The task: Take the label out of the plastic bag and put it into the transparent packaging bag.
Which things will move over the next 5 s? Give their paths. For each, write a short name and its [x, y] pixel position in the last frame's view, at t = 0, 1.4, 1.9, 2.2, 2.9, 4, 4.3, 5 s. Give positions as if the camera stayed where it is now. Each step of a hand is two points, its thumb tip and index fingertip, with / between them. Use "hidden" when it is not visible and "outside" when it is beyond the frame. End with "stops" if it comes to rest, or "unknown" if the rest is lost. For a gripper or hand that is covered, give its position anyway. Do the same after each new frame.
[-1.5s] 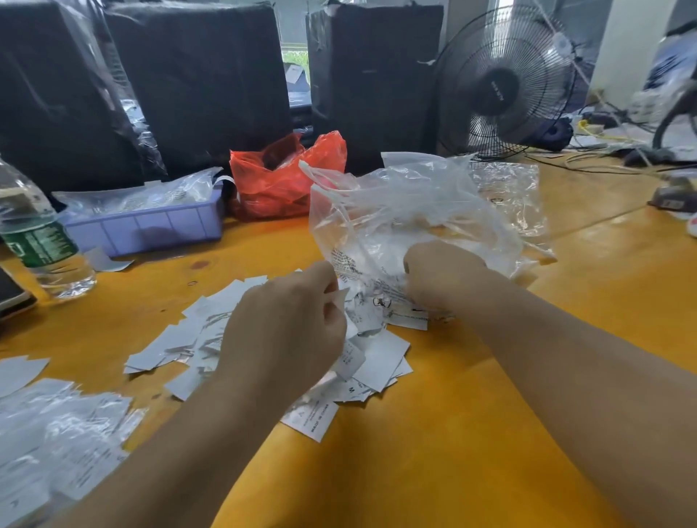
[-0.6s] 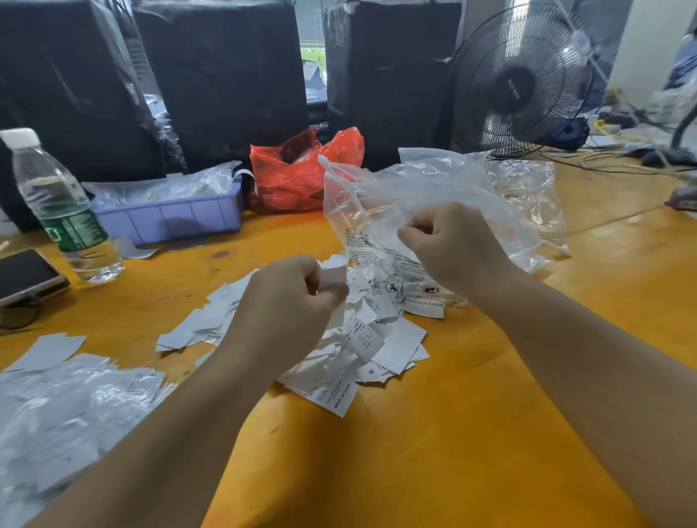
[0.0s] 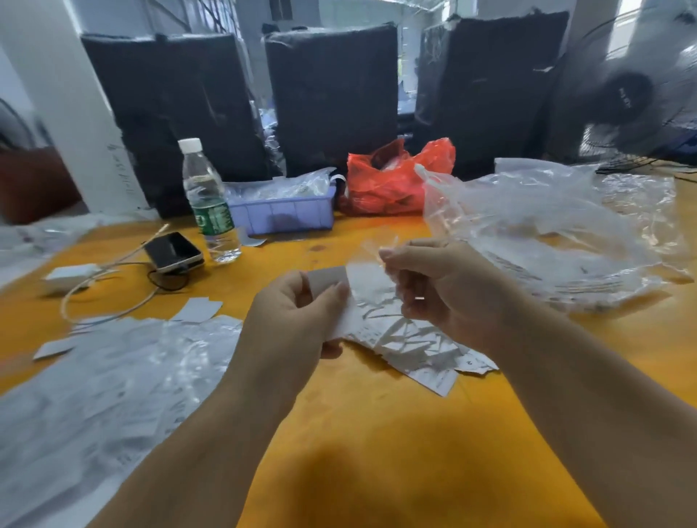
white size S label: [331, 296] [351, 330] [355, 326] [337, 325] [343, 327] [340, 322] [344, 314] [353, 365]
small transparent packaging bag: [379, 267] [379, 329] [388, 337] [379, 322] [383, 333] [378, 335] [389, 331] [390, 335]
left hand: [344, 283]/[345, 287] [384, 332]/[366, 299] [346, 309]/[360, 324] [326, 304]/[326, 286] [337, 315]/[348, 319] [330, 316]/[326, 328] [328, 318]/[342, 321] [365, 347]/[360, 366]
right hand: [372, 260]/[394, 276] [358, 323]/[350, 334] [360, 315]/[353, 326] [372, 319]/[368, 278] [369, 312]/[368, 287] [360, 343]/[355, 318] [365, 334]/[360, 305] [364, 341]/[362, 309]

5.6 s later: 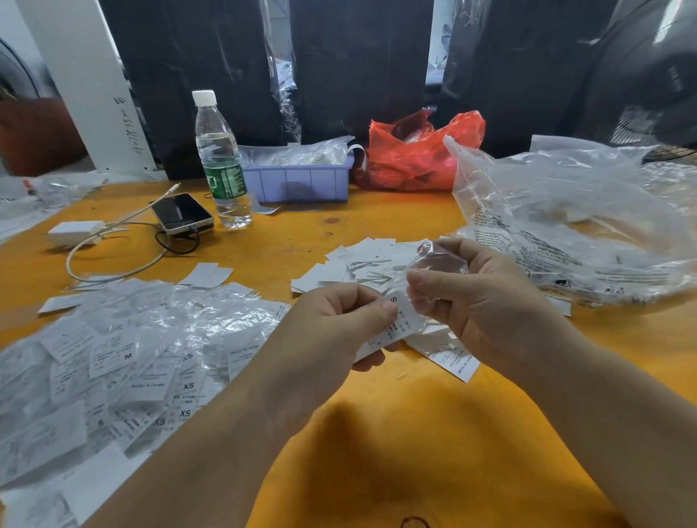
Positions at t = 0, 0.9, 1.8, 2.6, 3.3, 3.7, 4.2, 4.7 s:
small transparent packaging bag: [429, 272] [427, 277] [425, 282] [419, 289] [420, 291] [415, 294] [404, 287] [412, 272]
left hand: [394, 303]/[401, 323] [398, 315]/[400, 330] [405, 317]/[402, 326] [395, 305]/[399, 324] [395, 304]/[405, 302] [402, 307]/[414, 306] [379, 301]/[393, 304] [380, 300]/[385, 301]
right hand: [412, 284]/[417, 248] [409, 291]/[404, 256] [408, 296]/[401, 257] [406, 303]/[396, 263] [392, 302]/[397, 268] [387, 300]/[397, 270] [387, 299]/[390, 289] [399, 280]/[404, 299]

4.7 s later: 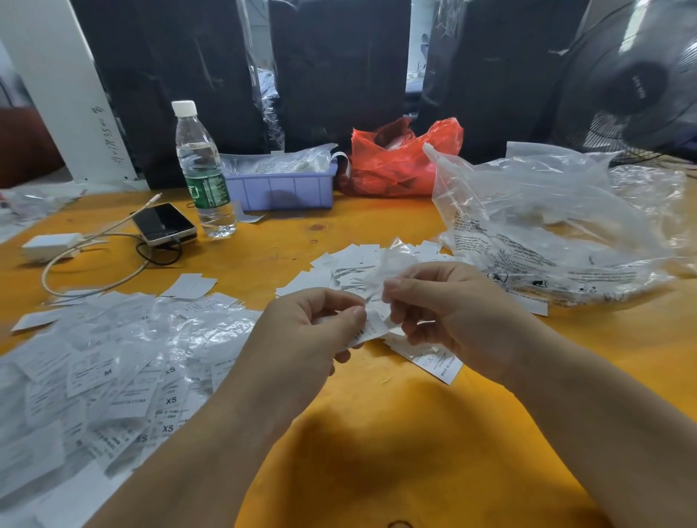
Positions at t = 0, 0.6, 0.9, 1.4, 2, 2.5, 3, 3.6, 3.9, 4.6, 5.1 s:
white size S label: [368, 322] [362, 319] [357, 319] [353, 317] [354, 311] [361, 299] [359, 320] [349, 317] [352, 318] [356, 325] [359, 335]
small transparent packaging bag: [392, 279] [390, 278] [385, 280] [378, 284] [382, 285] [395, 274] [374, 304] [369, 305] [374, 302] [371, 314] [365, 326]
left hand: [362, 307]/[367, 307] [369, 299]/[372, 292] [363, 297]/[360, 290] [359, 291]/[359, 282] [356, 283]/[359, 278] [354, 298]/[359, 296] [362, 290]/[370, 308] [348, 297]/[353, 311] [348, 298]/[351, 313] [361, 302]/[364, 309] [366, 300]/[359, 282]
right hand: [380, 286]/[386, 305] [378, 288]/[386, 306] [376, 293]/[382, 310] [369, 306]/[371, 318] [365, 314]/[363, 315] [363, 314]/[354, 318] [348, 344]/[351, 346] [383, 308]/[382, 307] [395, 276]/[399, 292] [390, 285]/[389, 291] [383, 301]/[375, 279]

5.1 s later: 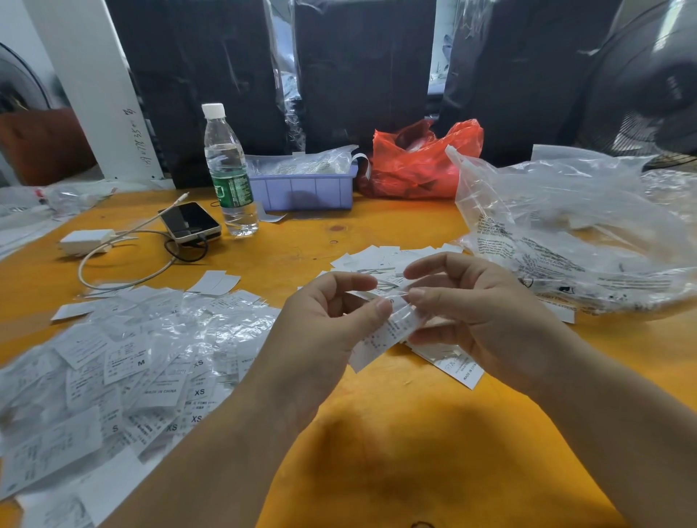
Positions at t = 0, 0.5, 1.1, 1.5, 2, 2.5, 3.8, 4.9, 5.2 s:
white size S label: [383, 335] [395, 304] [406, 297] [422, 297] [408, 294] [395, 304] [328, 320] hidden hidden
small transparent packaging bag: [390, 327] [397, 304] [403, 299] [417, 300] [405, 298] [395, 307] [335, 323] hidden hidden
left hand: [393, 301]/[384, 283] [384, 311]/[385, 308] [374, 300]/[386, 305] [379, 309]/[391, 314] [372, 303]/[384, 314] [374, 298]/[378, 310] [327, 312]/[327, 298] [425, 313]/[423, 292] [460, 292]/[458, 293]
right hand: [409, 303]/[400, 281] [422, 290]/[419, 269] [410, 299]/[410, 271] [409, 304]/[408, 272] [409, 292]/[401, 267] [402, 296]/[395, 294] [396, 314]/[393, 288] [490, 265]/[493, 250] [542, 254]/[541, 268]

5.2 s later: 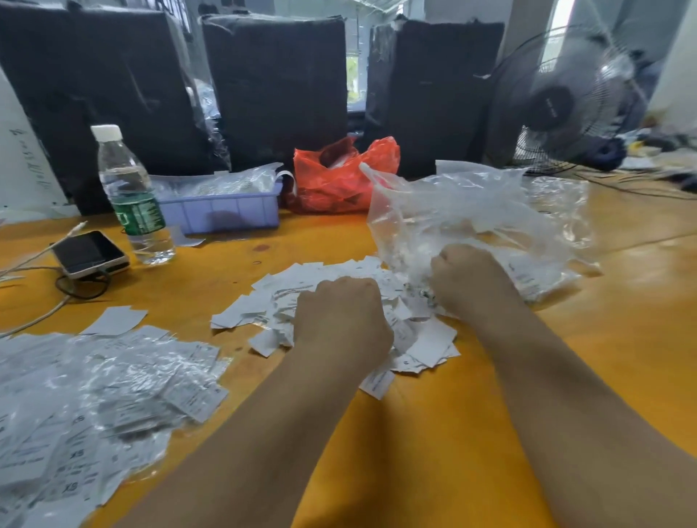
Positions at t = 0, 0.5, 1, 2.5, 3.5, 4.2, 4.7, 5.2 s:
large clear printed plastic bag: [470, 240] [473, 256] [470, 269] [469, 269] [475, 270] stops
small transparent packaging bag: hidden hidden hidden [450, 252] [297, 319] [295, 334] [306, 329] [299, 331]
left hand: [366, 305]/[364, 307] [421, 285]/[433, 259] [415, 313]/[419, 301] [410, 286]/[419, 275] [286, 312]/[295, 328] [290, 322]/[290, 359] [286, 319]/[299, 356] [290, 324]/[297, 344]
right hand: [441, 261]/[442, 274] [439, 293]/[448, 280] [470, 290]/[462, 278] [468, 256]/[460, 258] [307, 320]/[303, 306] [289, 341]/[289, 327] [320, 327]/[325, 341] [294, 334]/[311, 332]

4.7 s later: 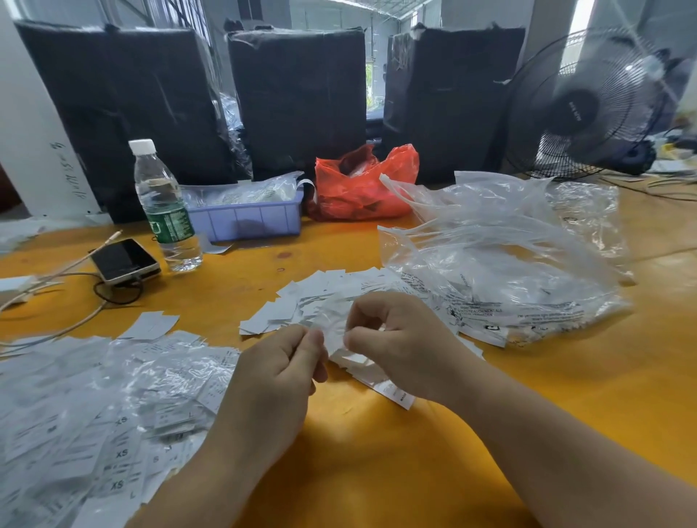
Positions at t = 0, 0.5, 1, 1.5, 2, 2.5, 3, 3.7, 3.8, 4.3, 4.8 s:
small transparent packaging bag: [335, 337] [328, 339] [338, 351] [342, 343] [381, 302] [379, 305] [350, 323] [343, 321] [347, 318] [371, 314] [374, 304]
white size XS label: hidden hidden hidden hidden hidden [318, 351] [302, 312] [331, 333] [333, 333] [295, 314] [311, 327]
left hand: [315, 326]/[328, 364] [319, 332]/[327, 352] [324, 338]/[335, 367] [323, 330]/[326, 364] [339, 364]/[342, 333] [318, 339]/[331, 345] [280, 309]/[294, 297] [331, 309]/[328, 290] [331, 311]/[328, 294] [288, 293]/[302, 308] [314, 306]/[315, 327]
right hand: [348, 335]/[355, 349] [324, 342]/[341, 340] [336, 332]/[334, 322] [343, 338]/[338, 293] [360, 308]/[361, 279] [358, 313]/[359, 286] [344, 325]/[344, 307] [332, 323]/[328, 324] [335, 319]/[333, 316] [355, 319]/[345, 292] [345, 325]/[347, 285]

